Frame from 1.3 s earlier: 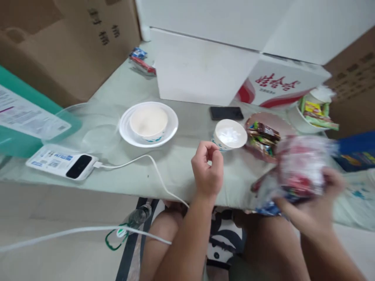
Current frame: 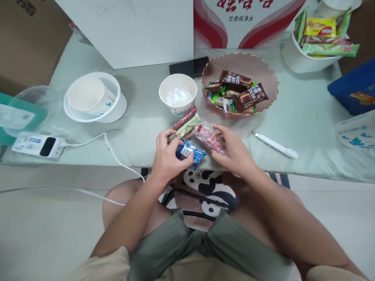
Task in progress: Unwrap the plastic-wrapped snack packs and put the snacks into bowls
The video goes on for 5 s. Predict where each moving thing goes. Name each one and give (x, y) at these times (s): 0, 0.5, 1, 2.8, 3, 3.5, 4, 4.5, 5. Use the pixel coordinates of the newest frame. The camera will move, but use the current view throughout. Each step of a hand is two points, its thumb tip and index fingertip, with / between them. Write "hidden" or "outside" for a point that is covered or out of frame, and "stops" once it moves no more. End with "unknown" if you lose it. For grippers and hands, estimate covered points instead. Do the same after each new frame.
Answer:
red and yellow snack bundle: (210, 137) (210, 137) (209, 133) (188, 138) (195, 141) (199, 142) (199, 141) (193, 136) (195, 140)
green and dark red snack bundle: (186, 125) (159, 125) stops
blue snack pack: (191, 153) (162, 146) (153, 147) stops
white utility knife: (275, 145) (275, 145) (275, 145) (275, 145) (275, 145) (266, 147) (213, 151) (230, 178) (263, 138)
clear plastic wrap: (209, 134) (208, 134) (207, 130) (188, 135) (195, 137) (199, 139) (198, 138) (192, 133) (194, 136)
left hand: (188, 153)/(184, 146) (158, 141)/(151, 136) (184, 165)/(185, 165) (194, 159)/(188, 132) (200, 163)/(197, 139) (202, 157)/(198, 143) (207, 158)/(197, 143) (200, 147)/(187, 133) (205, 156)/(181, 129)
right hand: (213, 151)/(210, 127) (210, 150)/(213, 127) (209, 147)/(216, 125) (192, 157)/(193, 158) (204, 153)/(204, 152) (269, 156)/(272, 156) (210, 155)/(216, 166) (231, 182)/(242, 197) (259, 139)/(260, 131)

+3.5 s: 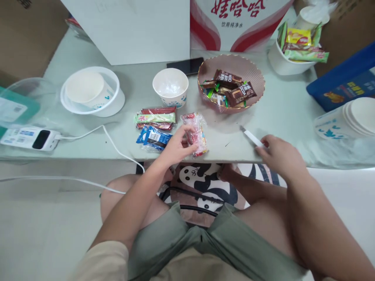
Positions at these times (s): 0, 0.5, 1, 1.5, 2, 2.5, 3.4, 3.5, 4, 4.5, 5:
red and yellow snack bundle: (195, 133) (194, 133) (189, 128) (190, 131) (197, 136) (198, 138) (219, 138) (218, 138) (206, 139) (192, 150) (196, 150)
white utility knife: (255, 140) (208, 139) (224, 165) (252, 130) stops
clear plastic wrap: (195, 131) (194, 130) (188, 125) (190, 128) (193, 132) (189, 132) (197, 137) (197, 137) (193, 135) (187, 141) (190, 136)
left hand: (198, 147)/(194, 135) (202, 147)/(193, 135) (196, 138)/(184, 126) (200, 145)/(178, 122) (201, 145)/(180, 128) (186, 127)/(179, 130) (188, 124)/(181, 137) (182, 125)/(178, 132) (189, 126)/(188, 138) (168, 105)/(163, 123) (174, 97)/(175, 115)
right hand: (258, 147)/(261, 148) (205, 144)/(211, 154) (225, 169)/(234, 181) (249, 132)/(250, 125) (213, 146)/(212, 131) (216, 158)/(210, 162) (246, 137)/(243, 130) (231, 145)/(229, 143) (218, 149)/(209, 136) (204, 154)/(201, 145) (208, 153)/(201, 142)

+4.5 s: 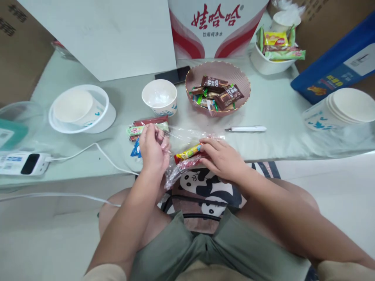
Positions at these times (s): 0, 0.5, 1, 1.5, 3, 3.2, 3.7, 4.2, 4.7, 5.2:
red and yellow snack bundle: (189, 157) (193, 156) (213, 140) (212, 143) (212, 88) stops
clear plastic wrap: (182, 148) (184, 144) (208, 132) (205, 138) (187, 156) (189, 156) (207, 147) (205, 141) (203, 145) (221, 137)
left hand: (158, 116)/(155, 134) (162, 108)/(166, 125) (197, 137)/(190, 151) (199, 140)/(197, 147) (163, 132)/(160, 142) (170, 132)/(166, 141) (176, 135)/(173, 136) (162, 124)/(157, 127) (159, 118)/(154, 124) (187, 139)/(178, 124)
right hand: (200, 160)/(196, 151) (205, 158)/(196, 148) (218, 141)/(219, 139) (214, 145)/(211, 138) unknown

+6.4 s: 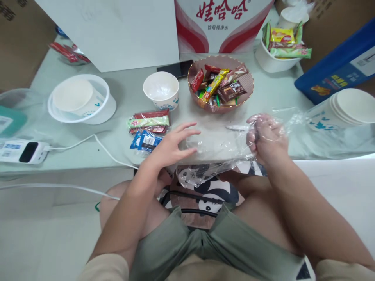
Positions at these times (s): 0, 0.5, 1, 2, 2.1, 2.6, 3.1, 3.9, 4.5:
clear plastic wrap: (226, 147) (208, 140) (216, 137) (211, 146) (213, 144) (211, 141) (193, 164) (209, 137) (203, 135)
left hand: (198, 150)/(199, 135) (156, 141)/(172, 114) (174, 122)/(168, 118) (169, 127)/(161, 125) (171, 135)/(166, 134) (174, 136)/(164, 135) (175, 164)/(176, 139) (185, 124)/(189, 129) (196, 144)/(193, 133)
right hand: (254, 112)/(249, 123) (248, 114)/(248, 122) (271, 110)/(272, 114) (260, 123)/(266, 123) (260, 121)/(267, 122) (279, 117)/(278, 112) (199, 156)/(189, 146) (208, 135)/(223, 138) (205, 145)/(210, 141)

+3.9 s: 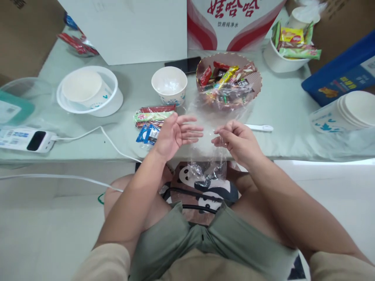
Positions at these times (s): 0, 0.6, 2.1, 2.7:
clear plastic wrap: (216, 133) (211, 129) (208, 142) (207, 141)
left hand: (193, 118)/(196, 124) (204, 138)/(200, 128) (200, 135)/(198, 131) (187, 128)/(187, 137)
right hand: (216, 130)/(229, 134) (212, 140)/(216, 137) (207, 144)/(210, 141) (219, 129)/(219, 135)

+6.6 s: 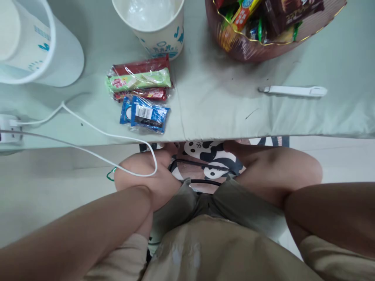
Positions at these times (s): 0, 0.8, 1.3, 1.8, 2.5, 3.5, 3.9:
green and dark red snack bundle: (140, 80) (140, 80) (145, 79) (101, 28) (203, 97) (205, 89) (206, 92)
white utility knife: (293, 91) (293, 91) (293, 91) (293, 91) (278, 91) (231, 107) (266, 128)

